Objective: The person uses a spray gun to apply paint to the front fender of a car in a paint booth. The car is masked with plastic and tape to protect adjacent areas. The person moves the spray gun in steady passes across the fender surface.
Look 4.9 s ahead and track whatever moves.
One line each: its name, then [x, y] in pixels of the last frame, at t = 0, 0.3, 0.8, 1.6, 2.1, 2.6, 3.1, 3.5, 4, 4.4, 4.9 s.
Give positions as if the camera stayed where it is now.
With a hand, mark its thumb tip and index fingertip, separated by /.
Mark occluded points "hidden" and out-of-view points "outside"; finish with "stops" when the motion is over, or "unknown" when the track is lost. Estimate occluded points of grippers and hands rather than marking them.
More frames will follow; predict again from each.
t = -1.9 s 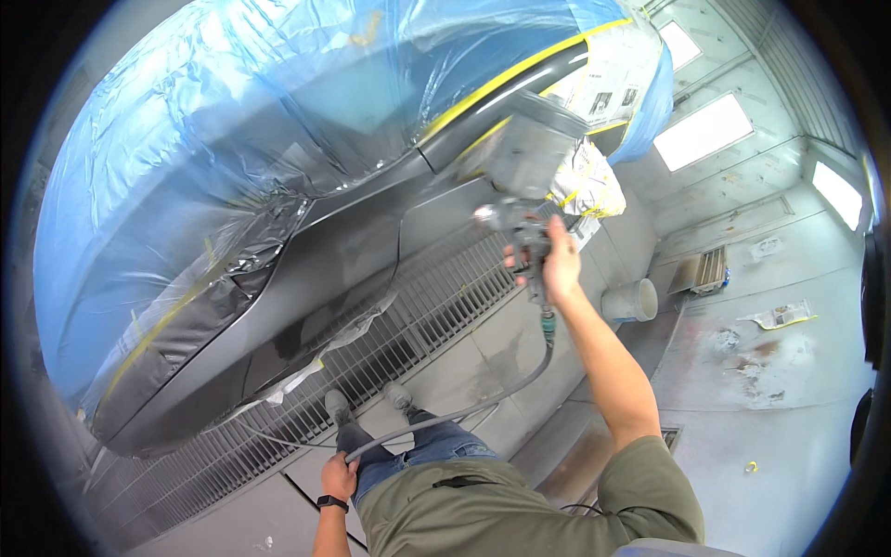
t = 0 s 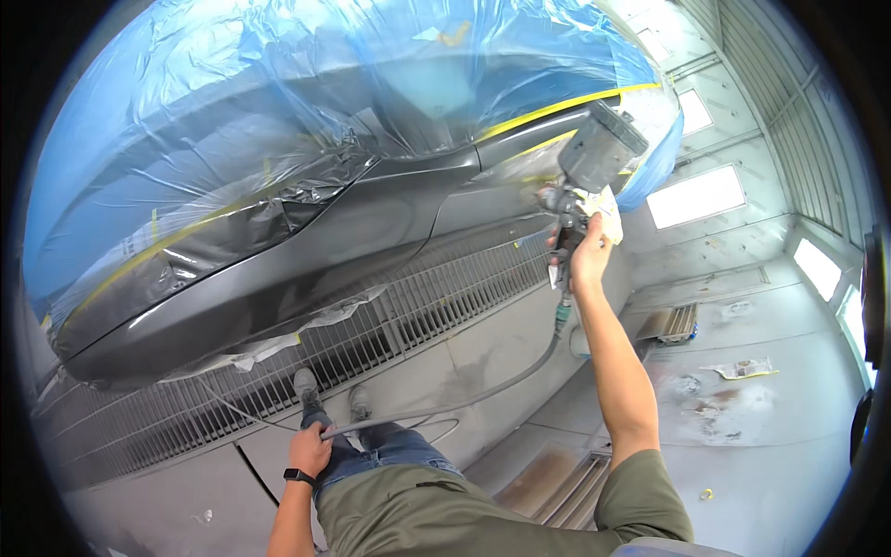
paint spray gun with gray cup: [579, 192] [474, 127] [491, 102] [558, 67] [616, 155] [635, 158] [630, 83] [655, 162] [626, 66] [674, 184] [485, 106]
gray air hose: [473, 401] [492, 409] [491, 384] [508, 347] [500, 381] [497, 364] [519, 310] [516, 343] [525, 296] [524, 378] [499, 425]
left hand: [331, 432]/[321, 437] [338, 426]/[327, 434] [343, 425]/[330, 434] [348, 419]/[333, 429] [331, 415]/[319, 423] [335, 421]/[320, 431] [354, 425]/[341, 428] [353, 421]/[339, 426] [370, 422]/[358, 426] [352, 427]/[338, 431] [354, 443]/[339, 448]
right hand: [600, 210]/[567, 214] [517, 117]/[490, 158] [525, 81]/[499, 122] [606, 66]/[560, 93] [643, 152]/[610, 172] [659, 156]/[622, 164] [655, 87]/[612, 91] [671, 155]/[639, 160] [649, 61]/[617, 72] [689, 180]/[663, 194] [507, 80]/[514, 132]

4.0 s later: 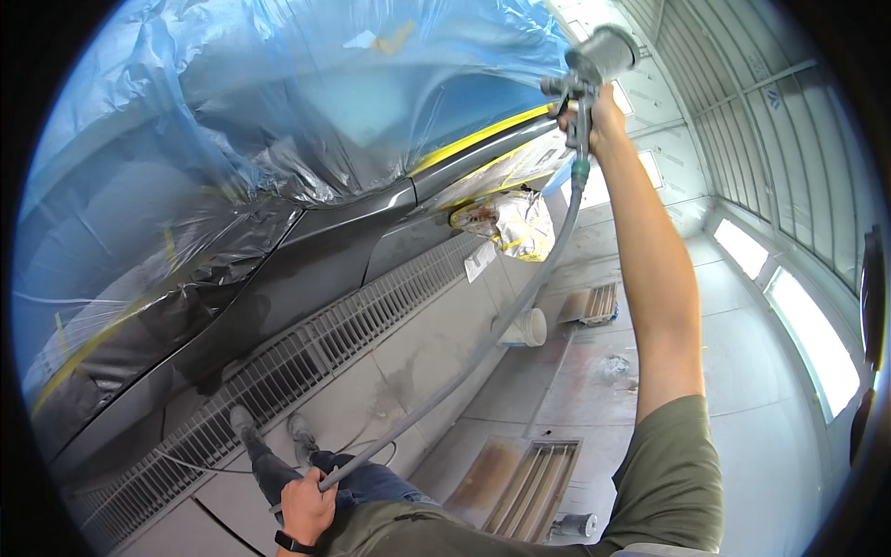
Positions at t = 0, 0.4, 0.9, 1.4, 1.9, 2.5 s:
paint spray gun with gray cup: [585, 84] [616, 206] [436, 143] [280, 267] [323, 540] outside
gray air hose: [480, 356] [481, 423] [476, 486] [421, 518] outside outside
left hand: [335, 481]/[323, 486] [318, 488]/[304, 494] [325, 504]/[311, 510] [291, 532]/[283, 541] outside outside
right hand: [612, 83]/[572, 88] [633, 203]/[603, 214] [471, 115]/[465, 172] [364, 257]/[300, 259] [379, 555]/[361, 534] outside

